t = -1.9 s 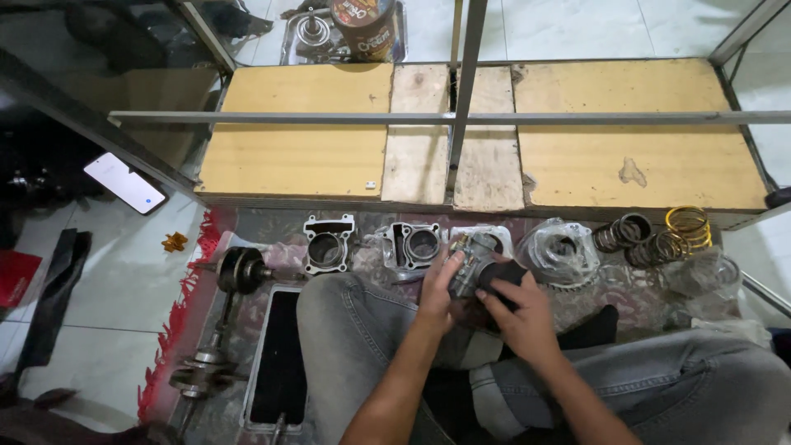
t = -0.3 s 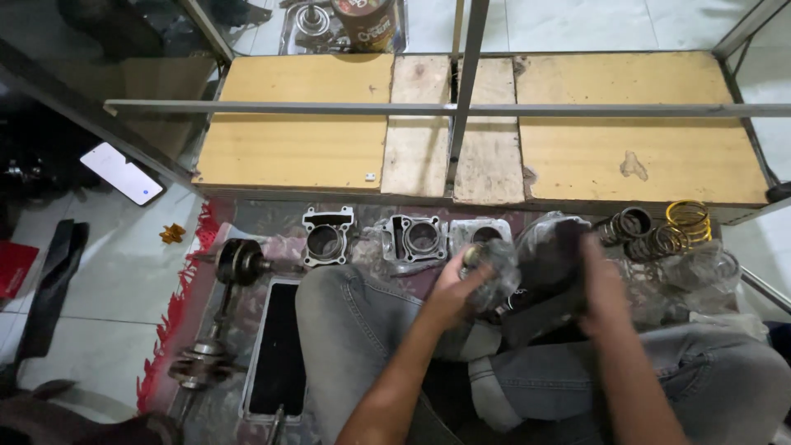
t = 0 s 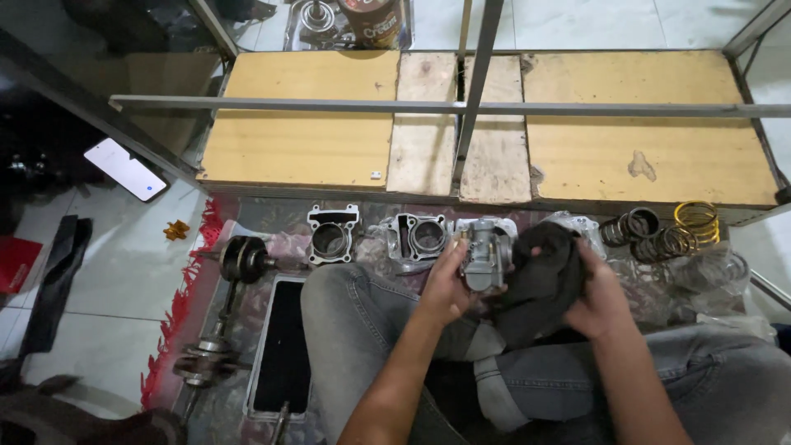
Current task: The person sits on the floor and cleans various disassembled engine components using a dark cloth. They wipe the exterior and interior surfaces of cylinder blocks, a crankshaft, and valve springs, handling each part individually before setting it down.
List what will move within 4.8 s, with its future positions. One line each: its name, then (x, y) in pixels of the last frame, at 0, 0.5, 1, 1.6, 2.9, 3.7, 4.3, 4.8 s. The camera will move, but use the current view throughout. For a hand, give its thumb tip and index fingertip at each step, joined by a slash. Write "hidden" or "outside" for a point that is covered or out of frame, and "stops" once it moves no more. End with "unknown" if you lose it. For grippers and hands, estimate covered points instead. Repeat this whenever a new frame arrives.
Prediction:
silver carburetor: (484, 257) (458, 243) (455, 247) (449, 242) (443, 237) (471, 248) (468, 254) (474, 260)
dark cloth: (540, 284) (479, 256) (492, 251) (492, 255) (462, 259) (494, 264) (491, 271) (496, 280)
left hand: (458, 241)/(485, 235) (449, 242)/(459, 234) (439, 240)/(444, 233) (462, 245)/(440, 227) (452, 242)/(434, 225) (461, 247)/(462, 234) (448, 242)/(461, 236) (456, 248)/(464, 243)
right hand: (569, 246)/(533, 248) (479, 284)/(483, 255) (474, 281)/(479, 249) (465, 286)/(474, 256) (443, 299)/(462, 258) (496, 263)/(499, 249) (493, 269)/(501, 255) (499, 260)/(505, 271)

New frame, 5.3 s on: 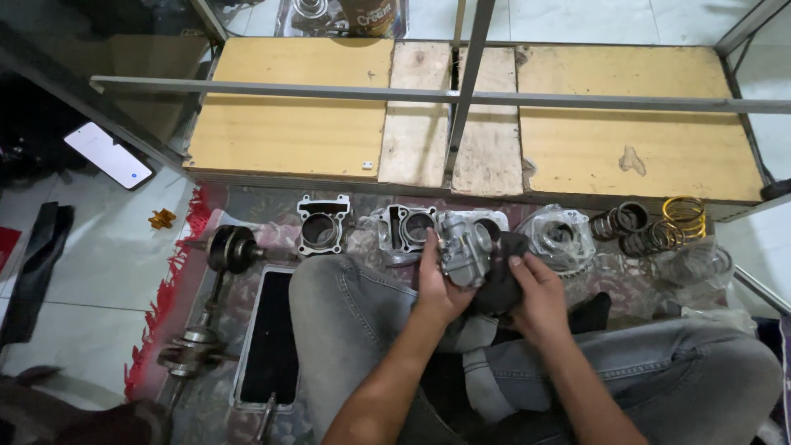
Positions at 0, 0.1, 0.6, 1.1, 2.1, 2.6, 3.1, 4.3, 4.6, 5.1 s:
dark cloth: (501, 277) (498, 273) (465, 300) (468, 293) (477, 289) (471, 288) (484, 286) (492, 294) (487, 298) (482, 255)
left hand: (429, 230)/(464, 228) (428, 230)/(462, 229) (433, 237)/(448, 237) (420, 227)/(451, 232) (427, 233)/(457, 232) (441, 232)/(446, 229) (426, 231)/(459, 228) (437, 234)/(472, 229) (444, 236)/(456, 227) (443, 235)/(459, 235)
right hand: (511, 263)/(503, 259) (506, 269)/(500, 263) (472, 292)/(470, 275) (473, 293)/(471, 280) (494, 277)/(491, 263) (480, 288)/(477, 271) (500, 272)/(499, 262) (503, 272)/(501, 262) (507, 272)/(507, 261) (470, 285)/(467, 271)

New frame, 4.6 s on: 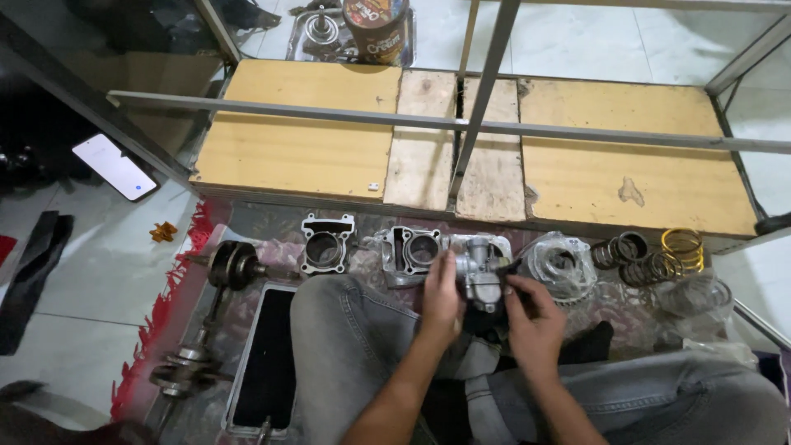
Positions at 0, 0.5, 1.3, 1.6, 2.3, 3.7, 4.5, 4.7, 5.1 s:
silver carburetor: (478, 273) (463, 274) (453, 265) (458, 280) (464, 280) (472, 278) (470, 272) (467, 273) (469, 288)
dark cloth: (488, 318) (485, 275) (472, 320) (479, 297) (489, 307) (496, 378) (477, 367) (473, 361) (487, 276)
left hand: (447, 255)/(458, 247) (445, 254)/(461, 255) (425, 250)/(452, 250) (432, 251)/(464, 248) (438, 255)/(453, 246) (447, 259)/(463, 247) (456, 270)/(458, 245) (459, 272)/(456, 247) (469, 274)/(474, 250)
right hand: (508, 293)/(508, 282) (473, 304)/(470, 290) (475, 317)/(470, 307) (490, 296)/(490, 286) (505, 297)/(509, 285) (498, 330)/(481, 305) (485, 325)/(467, 303) (492, 324)/(479, 307) (506, 304)/(512, 275)

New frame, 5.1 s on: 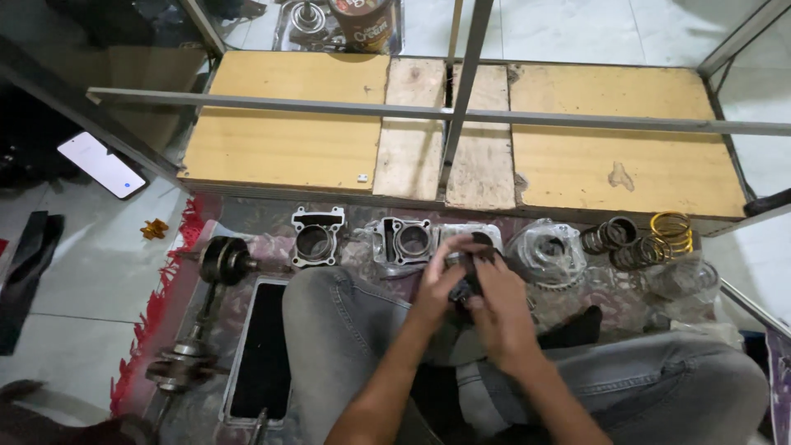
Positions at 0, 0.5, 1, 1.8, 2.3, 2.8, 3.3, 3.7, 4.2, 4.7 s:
silver carburetor: (461, 278) (494, 286) (485, 290) (470, 300) stops
dark cloth: (480, 266) (521, 288) (494, 328) (574, 283) (544, 282) (487, 288) (498, 286) (530, 280) (526, 274) (531, 271)
left hand: (461, 264)/(466, 239) (493, 294)/(490, 250) (473, 260)/(490, 253) (466, 311)/(469, 285) (492, 301)/(484, 272) (478, 262)/(475, 269) (492, 277)/(492, 273) (446, 246)/(424, 229) (422, 270)/(417, 214) (422, 249)/(395, 215)
right hand: (499, 293)/(504, 264) (532, 264)/(519, 259) (514, 264)/(487, 272) (584, 253)/(568, 253) (548, 275)/(545, 255) (500, 279)/(491, 279) (515, 275)/(507, 269) (553, 273)/(538, 252) (550, 272)/(537, 247) (561, 257)/(544, 240)

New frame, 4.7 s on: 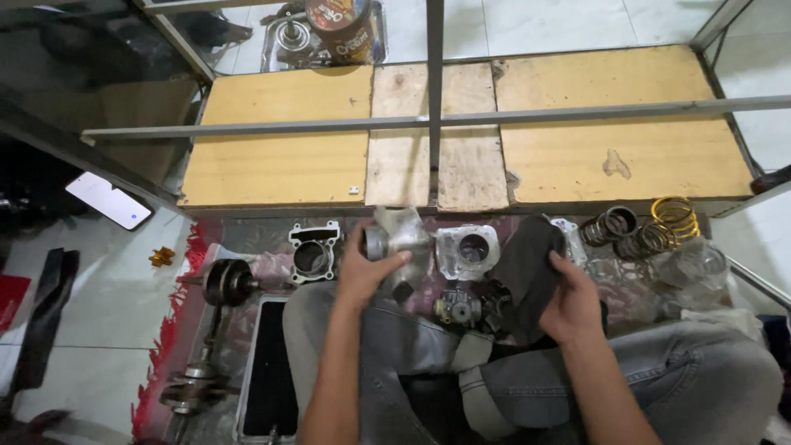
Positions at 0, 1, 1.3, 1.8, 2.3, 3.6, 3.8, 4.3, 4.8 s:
dark cloth: (525, 274) (435, 291) (429, 305) (438, 305) (446, 287) (539, 287) (522, 280) (478, 282) (439, 317)
plastic-wrapped cylinder block with side slot: (399, 247) (419, 269) (420, 280) (427, 287) (424, 296) (452, 338) (444, 317) (420, 302) (386, 281)
left hand: (411, 262)/(382, 228) (386, 277)/(421, 266) (377, 274)/(425, 258) (371, 283)/(423, 262) (370, 283)/(422, 259) (422, 348)/(454, 285) (377, 293)/(437, 274) (364, 286)/(412, 258) (342, 285)/(372, 253)
right hand: (555, 257)/(537, 240) (436, 345)/(429, 318) (417, 359)/(418, 316) (431, 348)/(434, 309) (439, 324)/(433, 288) (560, 258)/(537, 262) (549, 265)/(533, 263) (476, 307)/(465, 298) (427, 352)/(427, 338)

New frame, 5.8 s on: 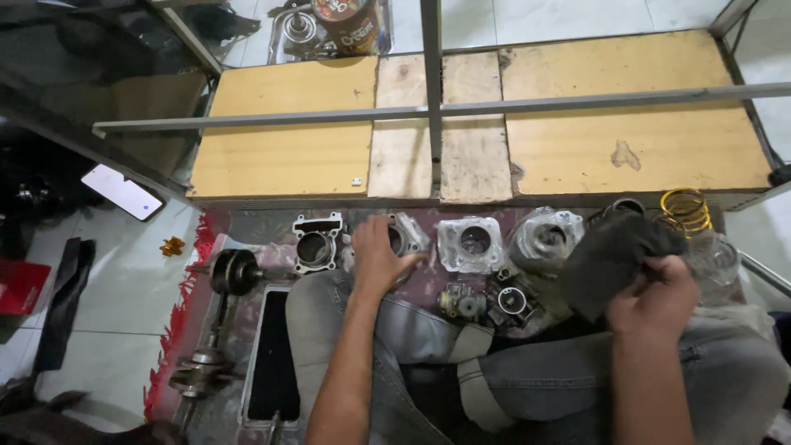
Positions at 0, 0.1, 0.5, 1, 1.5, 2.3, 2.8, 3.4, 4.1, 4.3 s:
dark cloth: (612, 260) (631, 259) (630, 254) (589, 258) (579, 257) (584, 248) (471, 270) (532, 252) (573, 259) (493, 269)
plastic-wrapped square whitish cylinder block: (471, 244) (471, 244) (471, 244) (472, 245) (476, 243) (493, 292) (445, 261) (472, 288) (453, 279) (456, 285)
left hand: (426, 259)/(391, 220) (426, 264)/(397, 222) (425, 274)/(420, 226) (476, 285)/(480, 215) (485, 278)/(479, 210) (441, 279)/(479, 279) (403, 273)/(446, 261) (439, 282)/(467, 270) (401, 273)/(442, 248) (406, 277)/(446, 253)
right hand: (654, 259)/(655, 244) (673, 261)/(675, 243) (682, 257)/(682, 228) (641, 252)/(636, 238) (624, 243)/(611, 226) (590, 266)/(606, 238) (451, 319)/(447, 304) (533, 280)/(532, 258) (590, 262)/(592, 246) (491, 295)/(497, 275)

